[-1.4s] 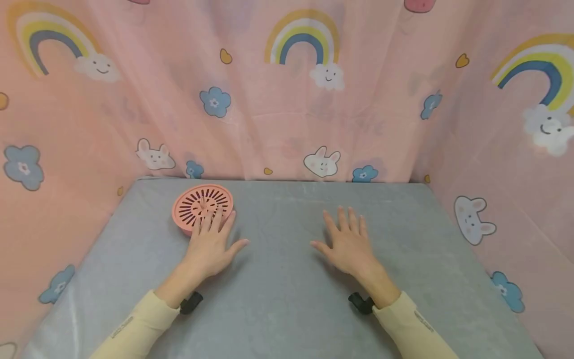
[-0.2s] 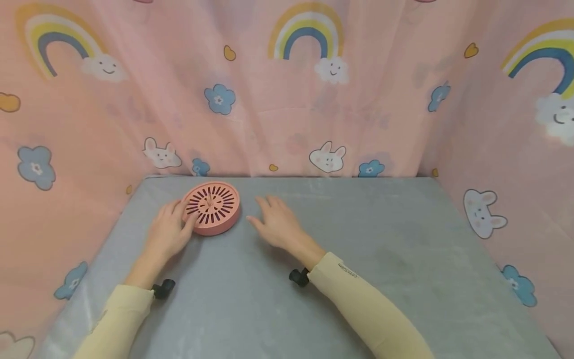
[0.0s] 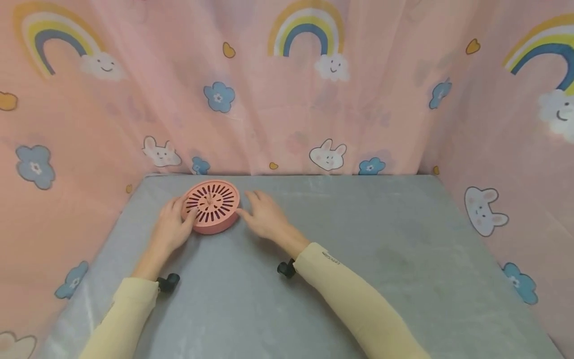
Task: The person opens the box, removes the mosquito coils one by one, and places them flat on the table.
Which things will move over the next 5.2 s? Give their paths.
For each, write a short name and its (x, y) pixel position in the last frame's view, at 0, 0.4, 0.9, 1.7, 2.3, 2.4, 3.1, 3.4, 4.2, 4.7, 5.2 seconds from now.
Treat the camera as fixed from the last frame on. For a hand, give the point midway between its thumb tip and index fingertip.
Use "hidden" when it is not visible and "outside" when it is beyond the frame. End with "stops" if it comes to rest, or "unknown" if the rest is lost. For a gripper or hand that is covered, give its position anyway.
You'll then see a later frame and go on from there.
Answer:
round pink box base: (213, 215) (212, 215) (212, 215) (234, 215) (270, 213) (275, 213) (300, 218) stops
round pink slotted lid: (211, 201) (211, 202) (211, 202) (233, 202) (268, 199) (275, 200) (299, 205) stops
left hand: (199, 201) (200, 200) (202, 201) (225, 202) (260, 199) (266, 199) (290, 203) stops
right hand: (251, 199) (238, 199) (237, 201) (260, 201) (295, 199) (301, 198) (325, 205) (326, 205) (312, 196) (303, 197) (303, 198)

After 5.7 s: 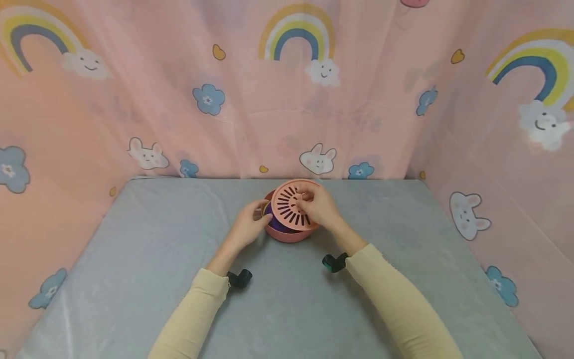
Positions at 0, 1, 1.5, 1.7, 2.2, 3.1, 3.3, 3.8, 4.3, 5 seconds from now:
round pink slotted lid: (297, 204) (345, 192) (343, 199) (339, 201) stops
right hand: (304, 196) (352, 183) (352, 190) (348, 191) (339, 193) (338, 187) (330, 187) (307, 190) (292, 196) (292, 199)

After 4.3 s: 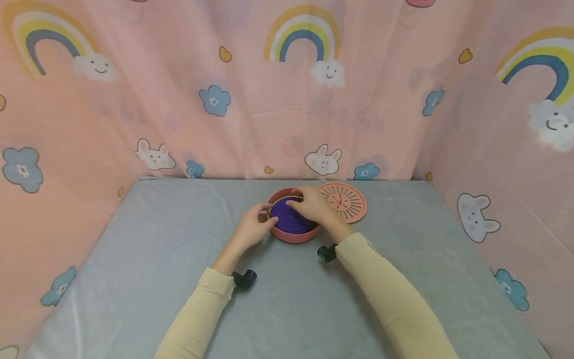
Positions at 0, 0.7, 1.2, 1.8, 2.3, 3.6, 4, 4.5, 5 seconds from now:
purple mosquito coil: (292, 215) (293, 214) (294, 213) (297, 212) (313, 208) (386, 211) (393, 215) (393, 219) (392, 220)
right hand: (297, 197) (297, 199) (303, 197) (314, 199) (330, 195) (406, 202) (412, 207) (413, 212) (416, 211)

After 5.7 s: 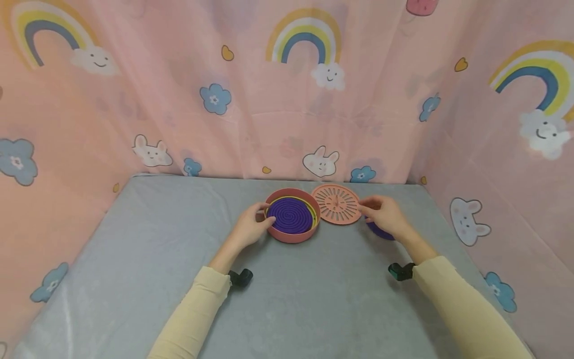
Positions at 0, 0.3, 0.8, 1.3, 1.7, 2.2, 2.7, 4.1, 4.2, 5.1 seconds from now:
purple mosquito coil: (290, 215) (290, 215) (290, 215) (290, 215) (290, 216) (290, 216) (291, 214) (308, 210) (312, 211) (349, 224)
right hand: (366, 204) (348, 204) (322, 200) (305, 199) (298, 200) (295, 201) (300, 199) (325, 196) (327, 196) (367, 210)

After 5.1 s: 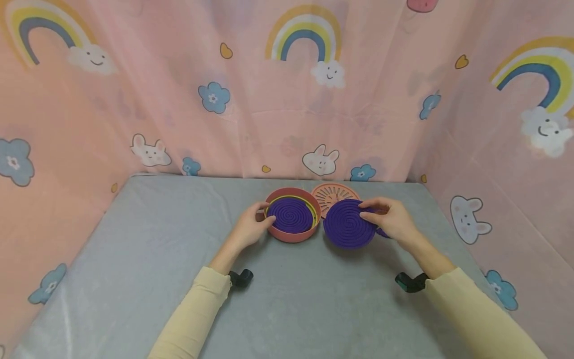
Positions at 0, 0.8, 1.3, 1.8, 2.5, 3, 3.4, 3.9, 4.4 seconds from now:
purple mosquito coil: (350, 223) (408, 231) (435, 240) (436, 250) stops
right hand: (367, 209) (424, 220) (450, 229) (449, 244) (455, 242) (432, 229) (406, 218) (374, 207) (346, 202)

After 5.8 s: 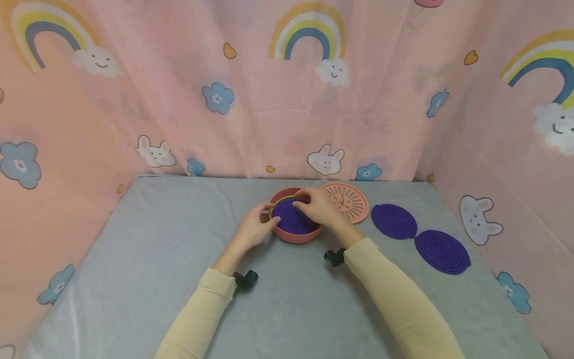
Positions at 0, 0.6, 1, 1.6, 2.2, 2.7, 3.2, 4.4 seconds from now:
purple mosquito coil: (293, 215) (294, 216) (295, 215) (298, 214) (299, 212) (315, 212) (341, 219) (374, 249)
right hand: (302, 198) (299, 202) (301, 200) (308, 199) (313, 196) (330, 196) (357, 203) (392, 236)

